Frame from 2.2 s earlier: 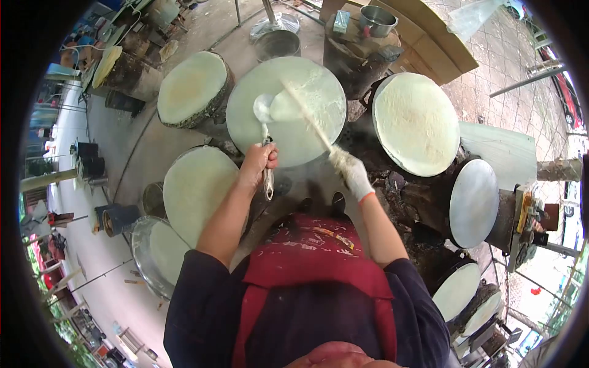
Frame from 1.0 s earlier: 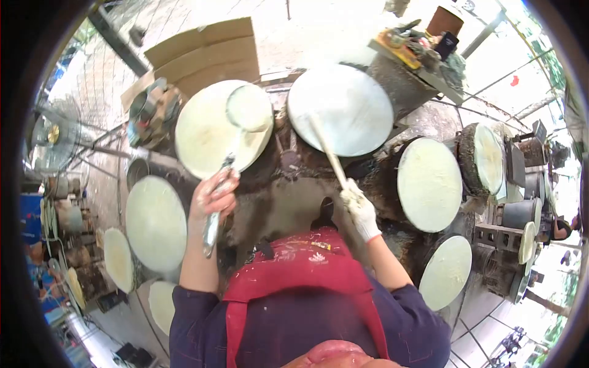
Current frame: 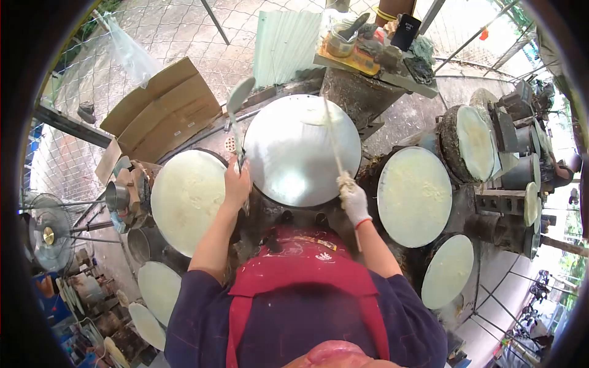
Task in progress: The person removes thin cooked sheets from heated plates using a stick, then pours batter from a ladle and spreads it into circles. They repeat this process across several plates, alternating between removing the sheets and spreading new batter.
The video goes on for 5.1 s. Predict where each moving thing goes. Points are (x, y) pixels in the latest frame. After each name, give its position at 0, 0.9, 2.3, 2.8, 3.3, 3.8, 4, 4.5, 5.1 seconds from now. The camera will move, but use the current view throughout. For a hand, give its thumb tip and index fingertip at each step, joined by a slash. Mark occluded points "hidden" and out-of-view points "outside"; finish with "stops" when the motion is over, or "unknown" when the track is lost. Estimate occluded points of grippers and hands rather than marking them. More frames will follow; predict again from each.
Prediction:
metal ladle: (237, 133) (226, 193) (246, 181) (284, 223) (205, 243) (218, 256) (232, 256) (240, 258) (250, 260)
long wooden spreading stick: (340, 167) (316, 155) (315, 128) (345, 180) (295, 196) (333, 199) (309, 207) (350, 179) (350, 147)
left hand: (246, 162)/(248, 159) (245, 212)/(246, 219) (252, 199)/(246, 201) (280, 251)/(274, 250) (219, 265)/(220, 267) (239, 276)/(240, 279) (253, 275)/(256, 278) unknown
right hand: (342, 181)/(339, 175) (337, 168)/(329, 165) (347, 136)/(341, 135) (365, 200)/(355, 198) (293, 211)/(294, 213) (333, 206)/(334, 212) (328, 223)/(332, 225) (359, 196)/(363, 186) (358, 171)/(360, 154)

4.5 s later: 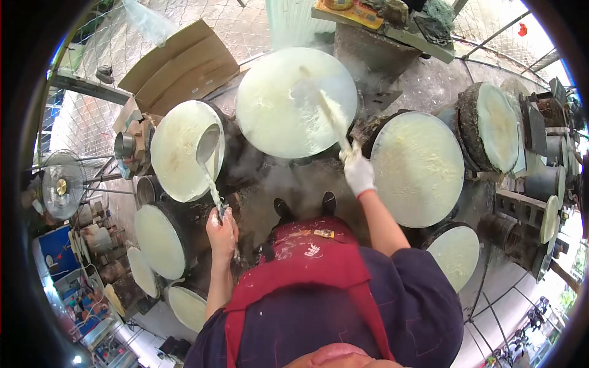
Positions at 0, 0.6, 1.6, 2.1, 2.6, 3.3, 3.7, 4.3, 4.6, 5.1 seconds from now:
metal ladle: (198, 195) (205, 198) (226, 173) (277, 124) (248, 159) (139, 276) (189, 337) outside outside outside
long wooden spreading stick: (339, 133) (332, 94) (339, 127) (329, 157) (316, 148) (193, 191) (162, 222) (117, 290) (181, 347) (214, 350)
thin round cooked sheet: (186, 151) (186, 151) (186, 151) (186, 151) (186, 151) (186, 151) (180, 160) (124, 240) (161, 319) (194, 333)
right hand: (346, 153)/(354, 143) (339, 120)/(343, 102) (356, 144)/(352, 137) (339, 182)/(336, 178) (331, 165)/(326, 165) (204, 216)/(206, 187) (174, 206)/(165, 200) (114, 279)/(110, 275) (180, 337)/(173, 337) (217, 345)/(206, 343)

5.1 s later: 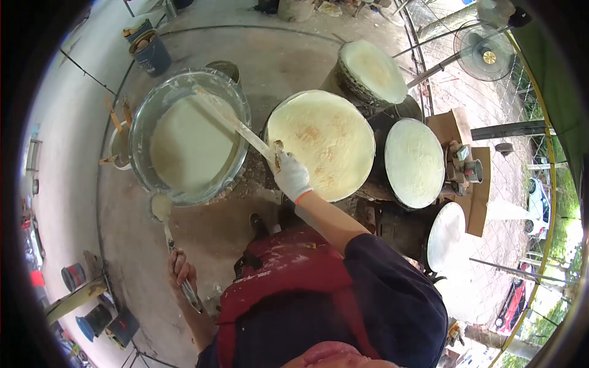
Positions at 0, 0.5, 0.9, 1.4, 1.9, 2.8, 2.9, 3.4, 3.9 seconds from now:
metal ladle: (169, 239) (186, 214) (181, 197) (174, 191) (203, 166) (187, 165) (192, 168) (187, 188) (151, 229)
long wooden spreading stick: (258, 144) (307, 85) (310, 91) (338, 52) (398, 34) (335, 97) (300, 147) (240, 229) (210, 262)
thin round cooked sheet: (321, 145) (315, 149) (316, 153) (343, 130) (375, 73) stops
left hand: (169, 255)/(177, 252) (185, 236)/(195, 229) (179, 217)/(190, 211) (173, 208)/(182, 207) (198, 181)/(209, 180) (184, 178)/(183, 181) (184, 176)/(182, 176) (187, 190)/(185, 201) (145, 226)/(149, 237)
right hand: (274, 166)/(282, 143) (328, 92)/(322, 83) (330, 99)/(324, 90) (381, 79)/(381, 65) (417, 45)/(416, 43) (341, 129)/(345, 119) (304, 176)/(312, 162) (241, 260)/(250, 250) (219, 292)/(223, 280)

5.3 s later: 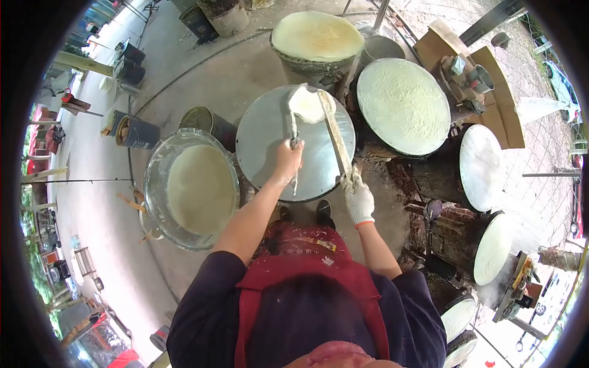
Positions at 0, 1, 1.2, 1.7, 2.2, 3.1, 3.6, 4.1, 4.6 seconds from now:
metal ladle: (294, 129) (212, 166) (204, 179) (213, 193) (224, 208) (250, 206) (202, 215) (194, 252) (231, 244)
long wooden spreading stick: (341, 152) (300, 146) (327, 123) (307, 130) (300, 143) (310, 158) (259, 194) (277, 200) (330, 180)
left hand: (303, 142)/(302, 149) (217, 185)/(218, 188) (216, 199)/(218, 205) (229, 209)/(232, 216) (238, 223)/(239, 225) (252, 231)/(247, 232) (215, 238)/(216, 241) (208, 264)/(211, 270) (247, 259)/(251, 265)
right hand: (347, 182)/(357, 171) (306, 163)/(310, 159) (340, 149)/(340, 142) (329, 144)/(327, 138) (331, 138)/(321, 139) (338, 145)/(333, 156) (264, 209)/(264, 206) (291, 218)/(300, 218) (345, 197)/(353, 197)

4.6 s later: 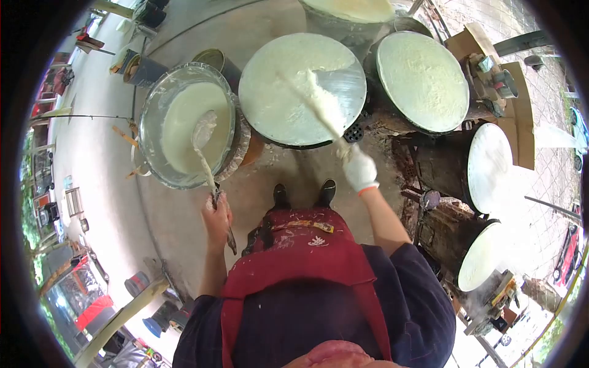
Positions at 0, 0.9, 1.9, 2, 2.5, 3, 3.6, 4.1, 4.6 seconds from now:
metal ladle: (208, 172) (237, 158) (290, 104) (295, 108) (401, 85) (526, 191) (522, 143) (517, 121) (505, 133)
long wooden spreading stick: (331, 129) (343, 83) (347, 129) (320, 140) (366, 151) (501, 224) (498, 194) (504, 203) (503, 185)
left hand: (222, 192)/(225, 200) (251, 181)/(252, 188) (296, 113)/(296, 118) (302, 115)/(305, 120) (384, 88)/(390, 107) (525, 193)/(519, 198) (516, 155)/(513, 155) (510, 139)/(507, 140) (499, 150)/(497, 153)
right hand: (343, 150)/(352, 153) (360, 112)/(362, 101) (343, 150)/(341, 149) (323, 154)/(318, 154) (376, 175)/(373, 164) (494, 235)/(495, 230) (493, 203)/(491, 199) (501, 210)/(498, 209) (499, 202)/(497, 198)

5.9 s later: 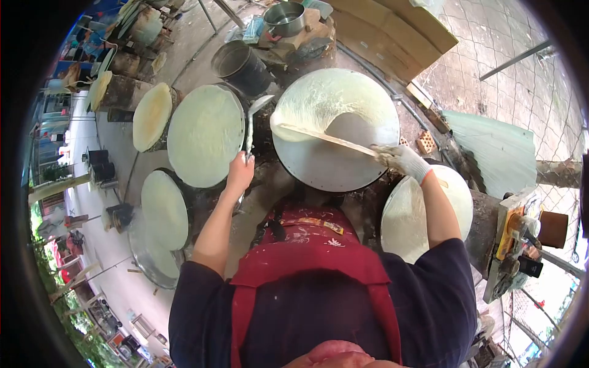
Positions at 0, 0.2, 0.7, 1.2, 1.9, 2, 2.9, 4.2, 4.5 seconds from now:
metal ladle: (249, 138) (263, 137) (279, 196) (193, 169) (220, 197) (224, 200) (233, 198) (321, 129) (291, 163)
long wooden spreading stick: (350, 144) (354, 119) (353, 193) (315, 176) (332, 190) (361, 180) (362, 146) (362, 203) (338, 185)
left hand: (252, 155)/(247, 156) (260, 158)/(252, 158) (264, 214)/(259, 211) (196, 193)/(197, 196) (229, 223)/(230, 228) (233, 224)/(234, 230) (241, 222)/(240, 229) (319, 141)/(316, 146) (295, 170)/(293, 176)
right hand: (382, 154)/(373, 150) (380, 133)/(372, 130) (354, 216)/(346, 211) (304, 192)/(307, 196) (336, 211)/(341, 215) (360, 201)/(363, 207) (360, 183)/(373, 171) (358, 229)/(363, 218) (333, 209)/(336, 201)

